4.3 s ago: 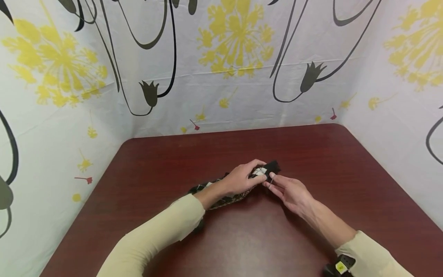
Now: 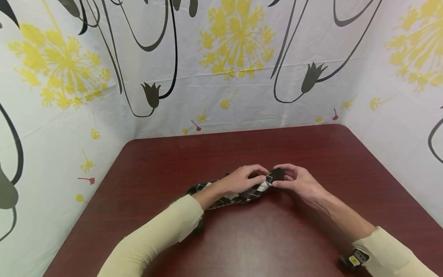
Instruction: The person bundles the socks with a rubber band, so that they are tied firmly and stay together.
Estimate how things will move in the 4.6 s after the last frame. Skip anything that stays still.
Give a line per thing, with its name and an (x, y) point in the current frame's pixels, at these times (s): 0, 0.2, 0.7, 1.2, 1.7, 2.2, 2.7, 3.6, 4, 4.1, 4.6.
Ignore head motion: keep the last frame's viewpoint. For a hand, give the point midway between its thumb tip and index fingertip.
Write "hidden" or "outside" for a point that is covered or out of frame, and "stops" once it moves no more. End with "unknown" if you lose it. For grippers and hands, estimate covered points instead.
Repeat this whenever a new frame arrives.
left hand: (273, 176) (274, 178) (274, 183) (272, 187) (274, 186) (273, 185) (274, 188) (274, 187) stops
right hand: (279, 176) (279, 177) (278, 183) (277, 186) (275, 185) (274, 185) (275, 189) (275, 187) stops

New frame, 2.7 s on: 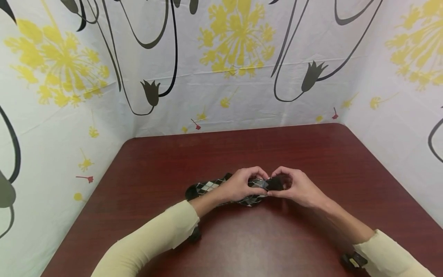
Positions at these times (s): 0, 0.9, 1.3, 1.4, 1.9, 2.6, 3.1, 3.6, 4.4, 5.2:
left hand: (274, 187) (274, 186) (272, 185) (272, 185) (273, 183) (271, 179) (271, 180) (274, 181) (274, 181) (278, 181)

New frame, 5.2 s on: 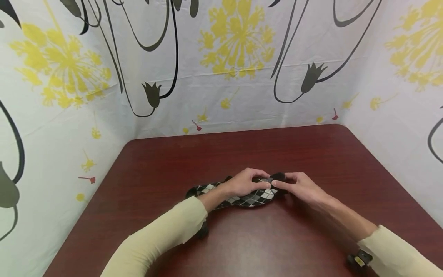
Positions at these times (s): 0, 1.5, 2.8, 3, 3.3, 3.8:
pair of black argyle socks: (239, 199) (243, 194) (244, 189) (244, 188) (243, 186) hidden
left hand: (277, 182) (230, 193) (212, 185) stops
right hand: (279, 182) (288, 182) (289, 182) stops

